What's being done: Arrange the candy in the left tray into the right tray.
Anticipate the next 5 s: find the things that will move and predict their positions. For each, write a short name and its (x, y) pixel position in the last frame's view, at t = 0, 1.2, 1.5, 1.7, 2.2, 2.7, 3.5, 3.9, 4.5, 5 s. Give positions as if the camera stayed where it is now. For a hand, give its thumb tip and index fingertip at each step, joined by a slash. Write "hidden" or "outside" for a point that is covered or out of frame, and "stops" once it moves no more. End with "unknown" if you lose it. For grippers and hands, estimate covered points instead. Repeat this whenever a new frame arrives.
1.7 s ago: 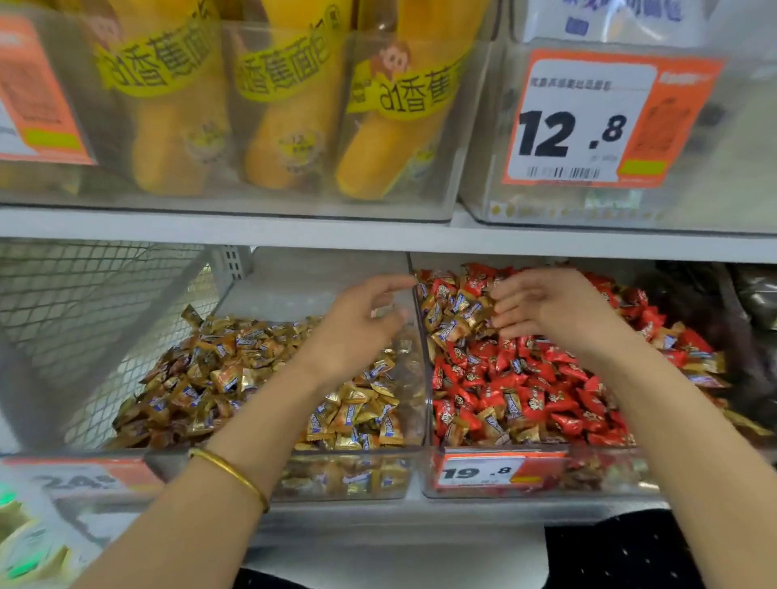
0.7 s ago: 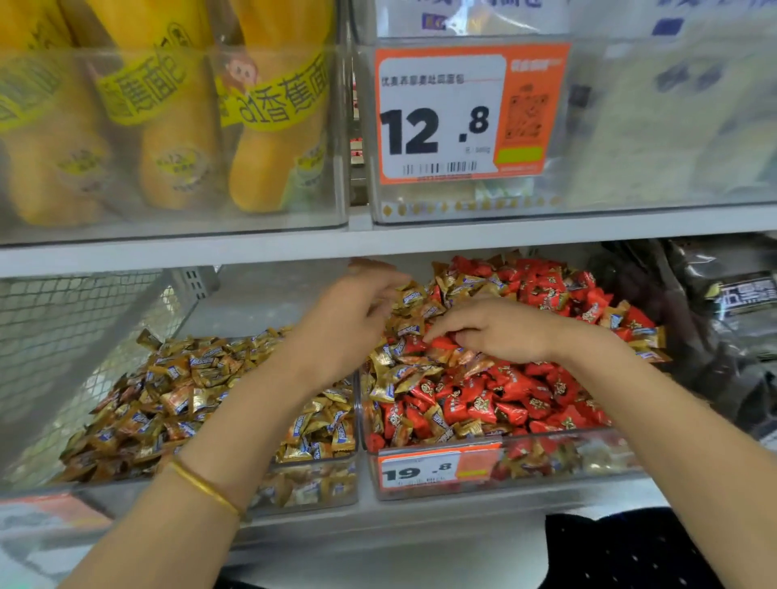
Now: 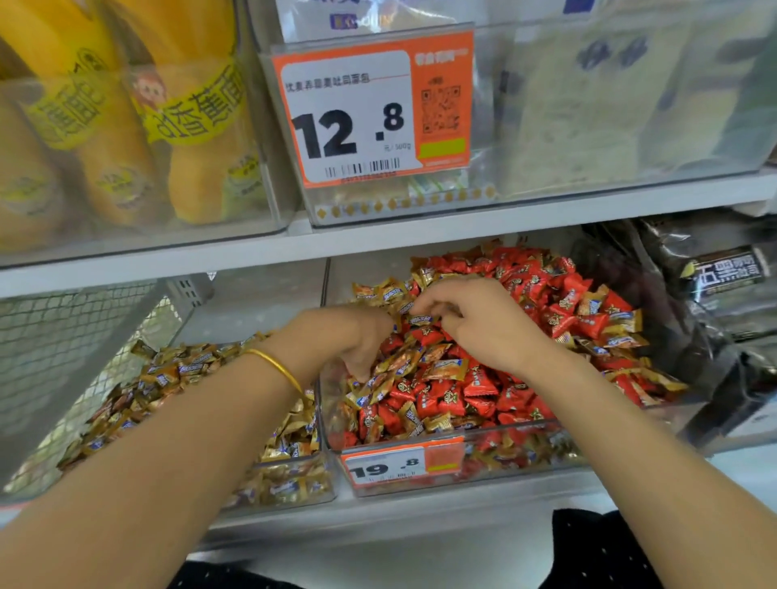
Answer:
handful of gold-wrapped candies: hidden (417, 337) (427, 313) (429, 296) (458, 327) (457, 380) (398, 346) (366, 327) hidden hidden
handful of gold-wrapped candies: hidden (373, 336) (372, 330) hidden hidden hidden (311, 307) (260, 335) hidden hidden
left hand: (367, 377)/(371, 345) (357, 326)/(371, 324) (357, 319)/(376, 312) (365, 335)/(394, 347) (364, 403)/(374, 376) (363, 371)/(377, 366) (324, 317)/(335, 293) (267, 323)/(271, 321) (234, 324)/(251, 296) (338, 304)/(339, 269)
right hand: (450, 309)/(411, 306) (399, 360)/(393, 322) (410, 308)/(404, 285) (421, 291)/(415, 267) (426, 309)/(434, 302) (439, 421)/(436, 397) (406, 359)/(387, 353) (347, 324)/(355, 312) (314, 318)/(292, 308) (361, 293)/(349, 287)

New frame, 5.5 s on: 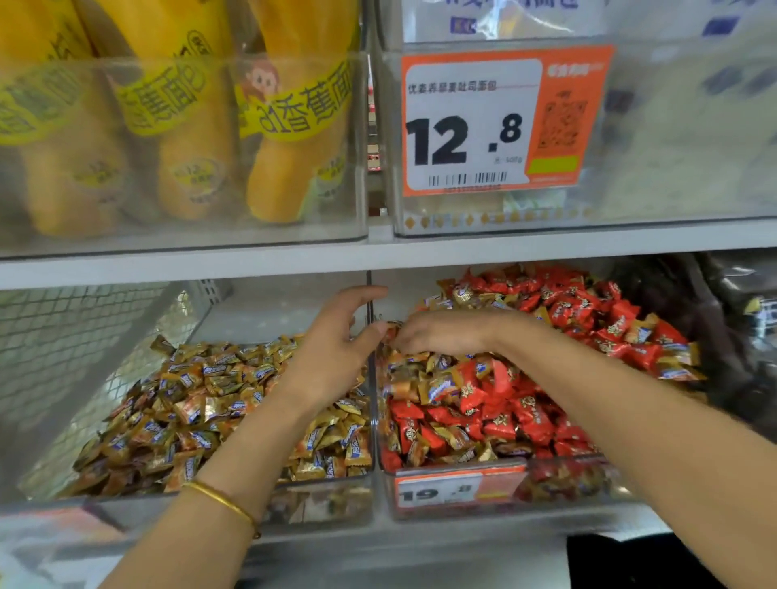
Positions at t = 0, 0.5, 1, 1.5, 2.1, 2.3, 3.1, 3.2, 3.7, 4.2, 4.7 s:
handful of gold-wrapped candies: hidden hidden hidden (430, 343) (530, 322) (548, 320) (554, 331) (552, 332) (548, 335) (529, 364) (475, 404)
handful of gold-wrapped candies: hidden hidden hidden hidden hidden hidden hidden hidden (451, 366) (453, 328) (424, 322)
left hand: (385, 318)/(394, 285) (412, 333)/(442, 312) (406, 320)/(441, 303) (407, 318)/(434, 295) (453, 360)/(428, 330) (452, 368)/(420, 348) (466, 383)/(447, 369) (488, 394)/(456, 375) (457, 383)/(470, 370) (443, 327)/(457, 314) (426, 327)/(429, 307)
right hand: (392, 348)/(394, 355) (476, 357)/(430, 334) (395, 401)/(386, 341) (417, 361)/(408, 323) (513, 294)/(513, 292) (532, 300)/(516, 310) (532, 295)/(507, 326) (529, 294)/(505, 326) (525, 291)/(503, 327) (486, 381)/(487, 371) (466, 424)/(447, 392)

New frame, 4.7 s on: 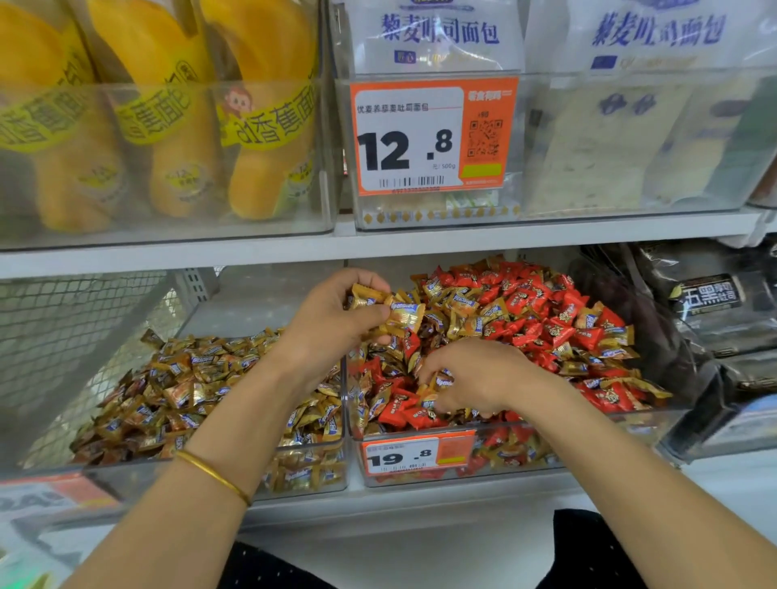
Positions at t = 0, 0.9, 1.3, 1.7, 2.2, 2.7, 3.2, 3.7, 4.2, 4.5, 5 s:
handful of gold-wrapped candies: hidden hidden hidden hidden (374, 385) (382, 363) (371, 357) (374, 380) (512, 304) (537, 298) (495, 302)
left hand: (389, 312)/(391, 293) (195, 361)/(202, 311) (304, 335)/(316, 301) (359, 336)/(382, 310) (361, 329)/(381, 306) (360, 327)/(381, 305) (357, 329)/(374, 307) (353, 331)/(374, 309) (418, 313)/(436, 291) (469, 322)/(474, 284) (448, 343)/(444, 318)
right hand: (428, 399)/(413, 373) (222, 323)/(246, 307) (383, 332)/(360, 330) (350, 425)/(349, 379) (358, 410)/(356, 381) (366, 372)/(365, 364) (368, 360)/(350, 344) (354, 407)/(356, 392) (504, 280)/(500, 278) (508, 281)/(502, 276) (482, 303)/(475, 303)

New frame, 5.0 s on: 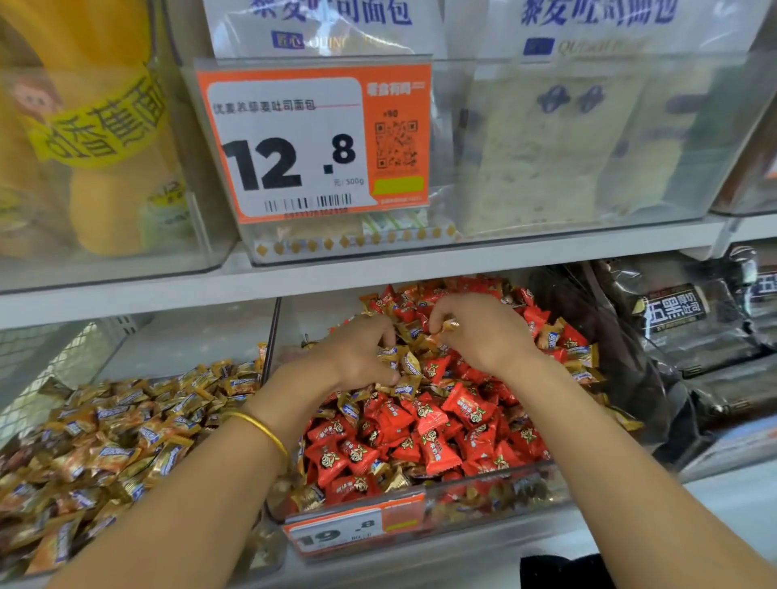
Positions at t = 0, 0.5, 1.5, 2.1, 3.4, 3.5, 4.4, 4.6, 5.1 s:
handful of gold-wrapped candies: (449, 325) (427, 331) (418, 353) (358, 371) hidden hidden hidden hidden hidden
handful of gold-wrapped candies: (390, 355) (382, 333) (377, 337) (241, 362) hidden hidden hidden hidden hidden
left hand: (400, 375)/(396, 345) (387, 349)/(385, 308) (384, 347)/(396, 330) (264, 379)/(268, 346) (292, 344)/(300, 306) (293, 345)/(302, 308) (294, 346)/(304, 312) stops
right hand: (436, 327)/(427, 327) (395, 342)/(401, 344) (390, 371)/(398, 348) (308, 351)/(307, 345) (336, 367)/(323, 345) (336, 361)/(323, 347) (325, 364)/(306, 352) (332, 388)/(312, 368) (352, 359)/(348, 334)

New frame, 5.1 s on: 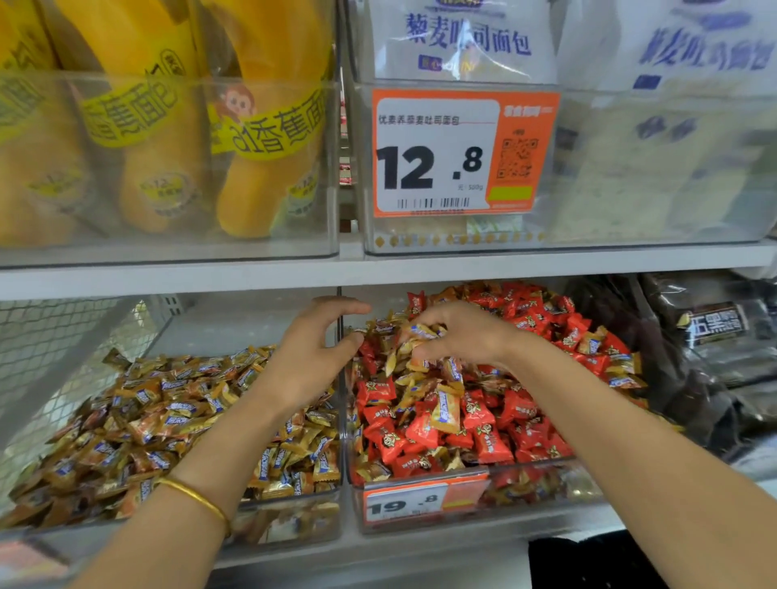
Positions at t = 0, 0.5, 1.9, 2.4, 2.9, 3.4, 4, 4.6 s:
handful of gold-wrapped candies: (419, 340) (471, 325) (534, 338) (552, 342) (496, 312) (473, 349) (505, 318) (294, 345)
handful of gold-wrapped candies: hidden hidden hidden (477, 361) (447, 335) (443, 329) (437, 321) (231, 377)
left hand: (362, 330)/(377, 304) (409, 334)/(424, 307) (505, 406)/(510, 359) (509, 380)/(489, 358) (469, 338)/(445, 333) (459, 363)/(449, 354) (452, 319)/(430, 327) (252, 348)/(249, 356)
right hand: (409, 350)/(402, 327) (463, 327)/(460, 311) (534, 289)/(515, 325) (525, 317)/(536, 311) (475, 311)/(469, 310) (473, 353)/(446, 338) (486, 299)/(485, 302) (263, 328)/(258, 338)

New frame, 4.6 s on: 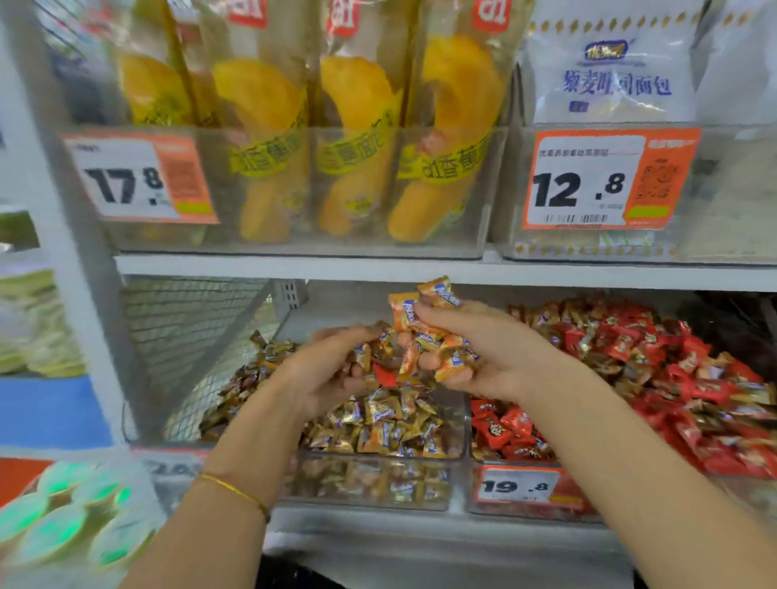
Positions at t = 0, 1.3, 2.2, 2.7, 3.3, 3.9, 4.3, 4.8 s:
handful of gold-wrapped candies: (431, 330) (496, 331) hidden hidden hidden hidden hidden hidden
handful of gold-wrapped candies: (368, 355) (417, 335) hidden hidden hidden hidden hidden hidden
handful of gold-wrapped candies: hidden hidden hidden hidden (575, 374) (561, 377) (613, 334) (642, 341)
handful of gold-wrapped candies: hidden hidden hidden hidden (509, 334) (513, 345) (517, 353) (548, 348)
left hand: (386, 333)/(382, 339) (427, 311)/(425, 323) (509, 353)/(535, 336) (524, 403)/(520, 379) (501, 334)/(525, 329) (502, 381)/(503, 373) (514, 346)/(521, 347) (552, 362)/(553, 329)
right hand: (407, 314)/(403, 321) (473, 306)/(466, 315) (571, 357)/(548, 353) (580, 346)/(564, 350) (552, 395)/(558, 360) (558, 392)/(551, 370) (597, 324)/(596, 318) (622, 309)/(621, 309)

